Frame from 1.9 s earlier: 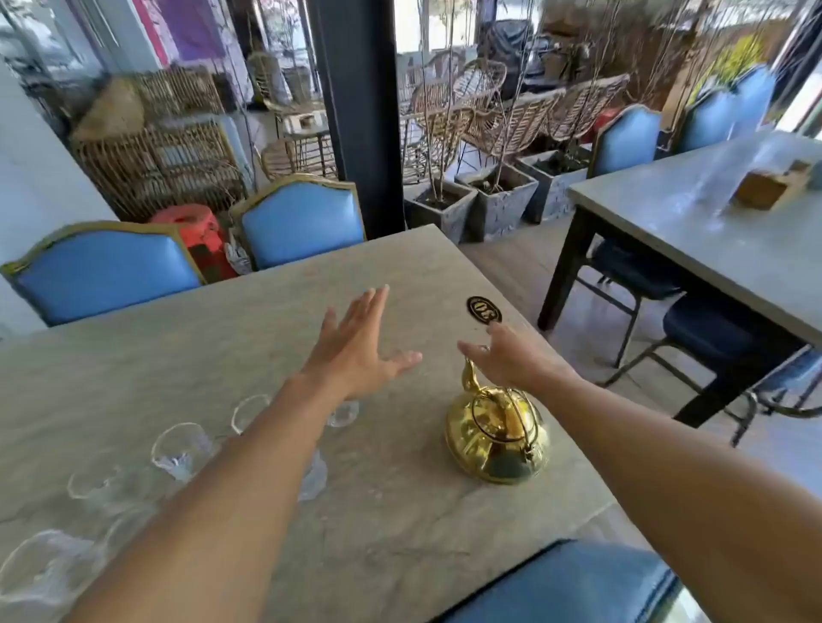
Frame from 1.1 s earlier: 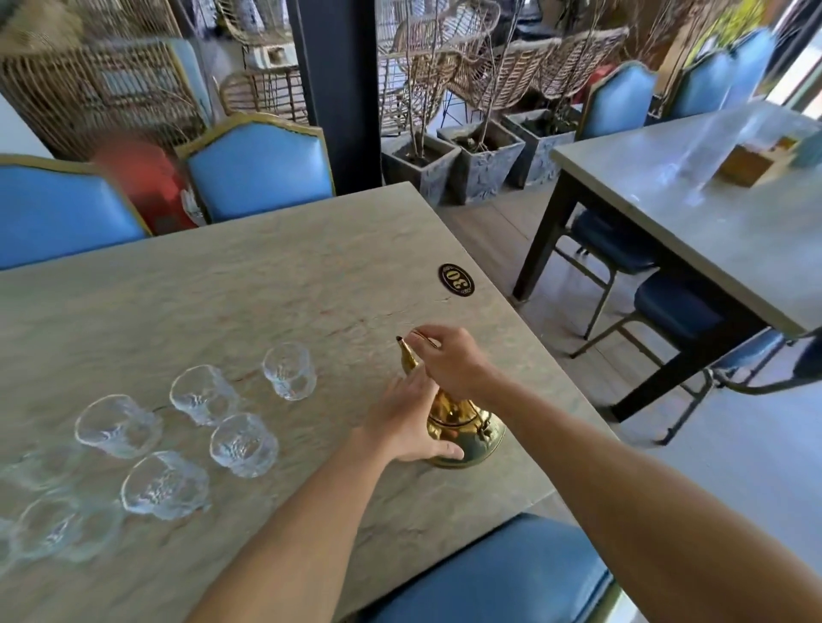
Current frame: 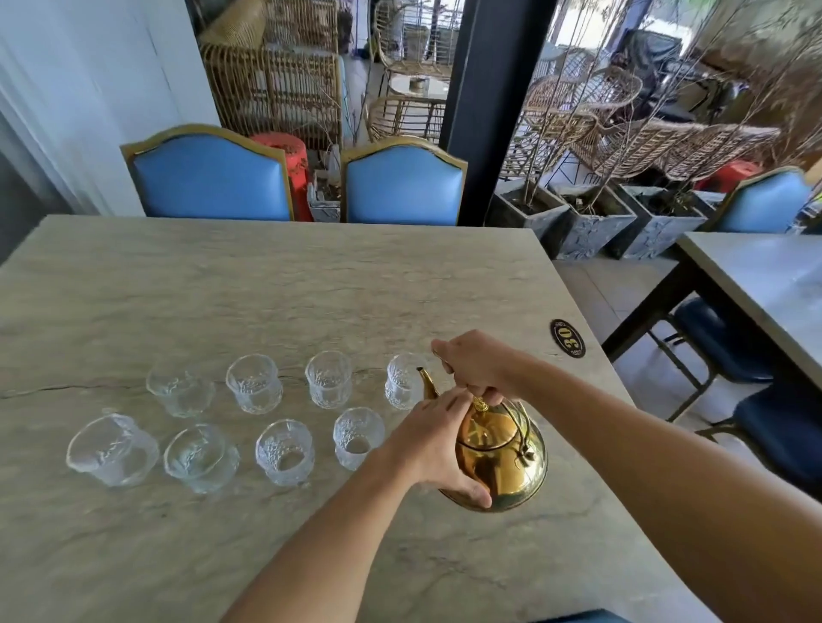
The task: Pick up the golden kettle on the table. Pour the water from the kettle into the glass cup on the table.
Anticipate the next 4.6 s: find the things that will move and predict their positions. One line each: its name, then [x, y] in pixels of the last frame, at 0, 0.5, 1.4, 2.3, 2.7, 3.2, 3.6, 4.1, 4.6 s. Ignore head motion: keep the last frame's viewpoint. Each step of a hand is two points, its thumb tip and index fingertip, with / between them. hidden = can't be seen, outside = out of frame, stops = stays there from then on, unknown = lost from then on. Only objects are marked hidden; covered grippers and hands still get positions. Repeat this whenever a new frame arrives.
golden kettle: [492, 452] [491, 447] [497, 437] [499, 434] [497, 431] [490, 438] [489, 440] [482, 460] [454, 512]
left hand: [488, 501]/[475, 393] [485, 490]/[469, 375] [493, 481]/[476, 382] [496, 475]/[483, 394] [492, 467]/[482, 391] [490, 480]/[473, 383] [487, 486]/[467, 375] [468, 536]/[456, 383] [429, 590]/[430, 425]
right hand: [445, 347]/[454, 370] [421, 332]/[441, 361] [417, 336]/[435, 353] [431, 340]/[435, 352] [431, 338]/[433, 350] [422, 330]/[440, 352] [425, 330]/[445, 354] [416, 336]/[438, 364] [382, 373]/[398, 405]

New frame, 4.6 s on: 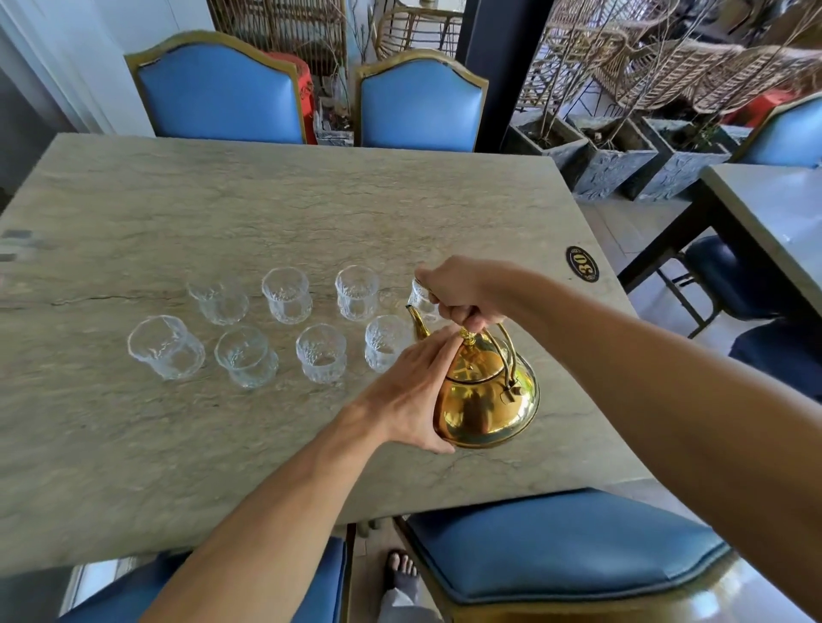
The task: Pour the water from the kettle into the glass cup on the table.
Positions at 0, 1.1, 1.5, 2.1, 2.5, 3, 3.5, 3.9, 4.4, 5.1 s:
golden kettle: [483, 390] [476, 410] [476, 411] [477, 414] [481, 415] [482, 415] [481, 413] [480, 412] [470, 418] [415, 428]
left hand: [456, 457]/[458, 324] [452, 480]/[443, 342] [451, 480]/[451, 347] [453, 485]/[452, 355] [456, 487]/[455, 356] [457, 488]/[456, 357] [456, 485]/[455, 355] [455, 484]/[453, 354] [442, 485]/[444, 341] [391, 495]/[385, 346]
right hand: [418, 270]/[435, 295] [420, 303]/[406, 320] [419, 303]/[404, 319] [415, 305]/[404, 323] [415, 305]/[405, 325] [416, 304]/[405, 325] [414, 302]/[404, 324] [415, 303]/[404, 324] [419, 310]/[407, 322] [357, 321]/[348, 333]

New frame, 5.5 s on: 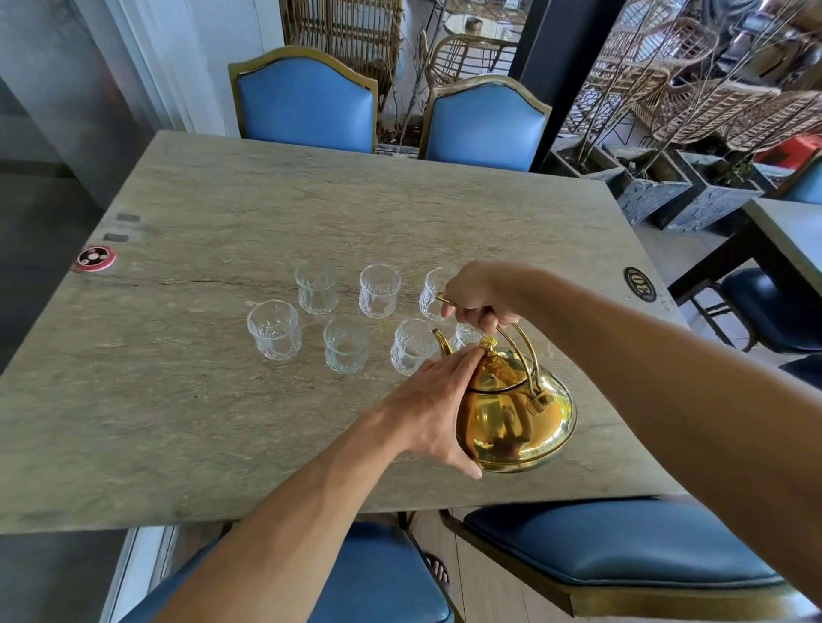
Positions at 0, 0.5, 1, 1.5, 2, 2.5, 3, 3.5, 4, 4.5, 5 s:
golden kettle: [511, 411] [511, 414] [508, 416] [510, 416] [512, 416] [512, 417] [512, 417] [511, 419] [503, 419] [486, 420] [448, 426]
left hand: [485, 478]/[484, 341] [481, 481]/[485, 344] [477, 484]/[484, 348] [479, 484]/[487, 355] [482, 484]/[489, 355] [481, 485]/[488, 355] [480, 486]/[486, 357] [477, 487]/[487, 358] [471, 480]/[475, 342] [453, 480]/[462, 339] [412, 489]/[428, 344]
right hand: [458, 305]/[445, 313] [454, 303]/[443, 314] [451, 306]/[434, 322] [454, 305]/[442, 324] [453, 305]/[442, 326] [454, 306]/[443, 325] [454, 308]/[436, 324] [454, 307]/[435, 322] [454, 310]/[441, 323] [446, 306]/[432, 321] [409, 312]/[396, 326]

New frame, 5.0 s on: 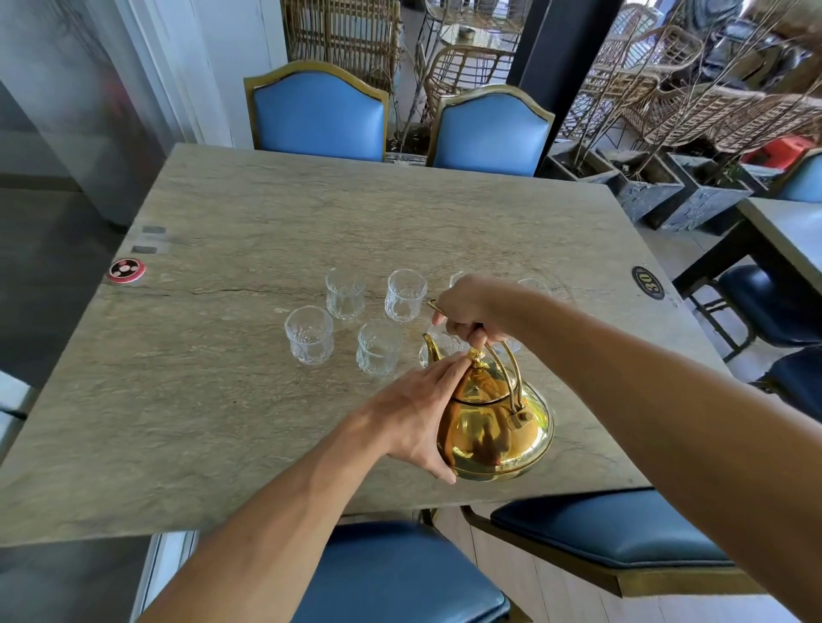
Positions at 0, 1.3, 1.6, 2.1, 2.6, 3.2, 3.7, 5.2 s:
golden kettle: [492, 420] [449, 409] [446, 409] [446, 412] [449, 413] [448, 412] [449, 412] [426, 421]
left hand: [460, 482]/[467, 344] [419, 479]/[430, 348] [413, 478]/[426, 350] [409, 479]/[427, 348] [411, 480]/[430, 349] [411, 481]/[430, 349] [412, 479]/[429, 350] [391, 483]/[409, 345]
right hand: [450, 313]/[436, 327] [398, 303]/[387, 322] [393, 303]/[383, 322] [398, 301]/[386, 321] [399, 300]/[388, 327] [399, 301]/[389, 324] [400, 301]/[389, 326] [389, 316]/[378, 328]

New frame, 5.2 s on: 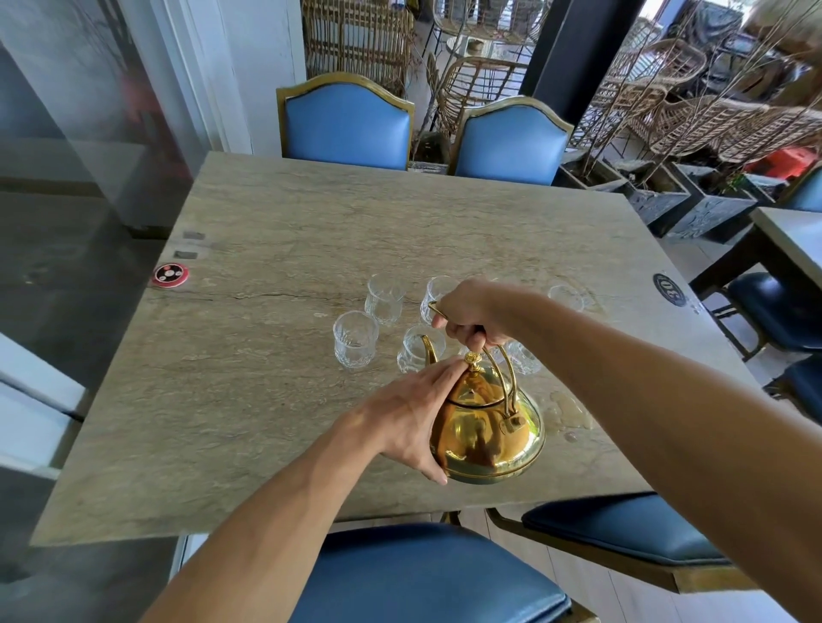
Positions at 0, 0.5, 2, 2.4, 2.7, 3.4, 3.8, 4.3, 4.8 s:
golden kettle: [484, 423] [453, 417] [431, 397] [433, 399] [435, 397] stops
left hand: [451, 482]/[463, 349] [425, 479]/[428, 343] [399, 466]/[411, 344] [402, 468]/[410, 346] [404, 466]/[413, 344] [404, 467]/[413, 343] [405, 465]/[414, 341] stops
right hand: [446, 321]/[433, 332] [409, 309]/[396, 323] [380, 297]/[370, 320] [381, 297]/[370, 322] [378, 296]/[370, 324] [377, 293]/[370, 322] stops

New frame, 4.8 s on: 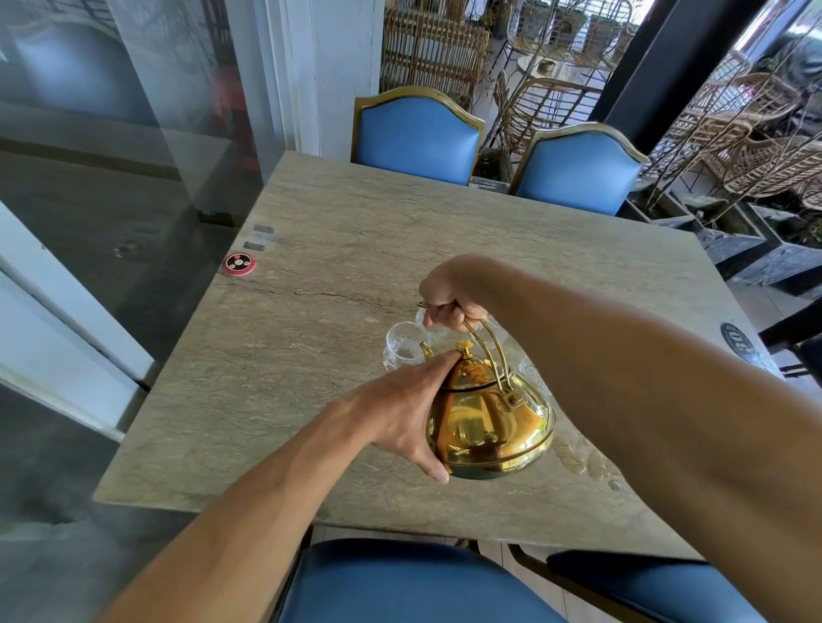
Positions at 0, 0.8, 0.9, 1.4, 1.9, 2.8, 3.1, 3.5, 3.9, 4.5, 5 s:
golden kettle: [487, 417] [487, 415] [487, 413] [508, 405] [544, 387] [546, 343] stops
left hand: [449, 484]/[470, 358] [448, 480]/[472, 354] [449, 481]/[473, 350] [467, 477]/[495, 318] [499, 444]/[527, 311] [517, 402]/[521, 277] [519, 399]/[516, 275] [519, 398]/[508, 278] [517, 403]/[507, 283] stops
right hand: [441, 304]/[428, 332] [449, 301]/[433, 326] [449, 299]/[433, 324] [476, 275]/[453, 296] [498, 251]/[506, 257] [486, 227]/[484, 234] [477, 231]/[478, 234] [474, 235]/[476, 236] [473, 241]/[479, 245] [480, 243]/[481, 249] [480, 241]/[484, 248]

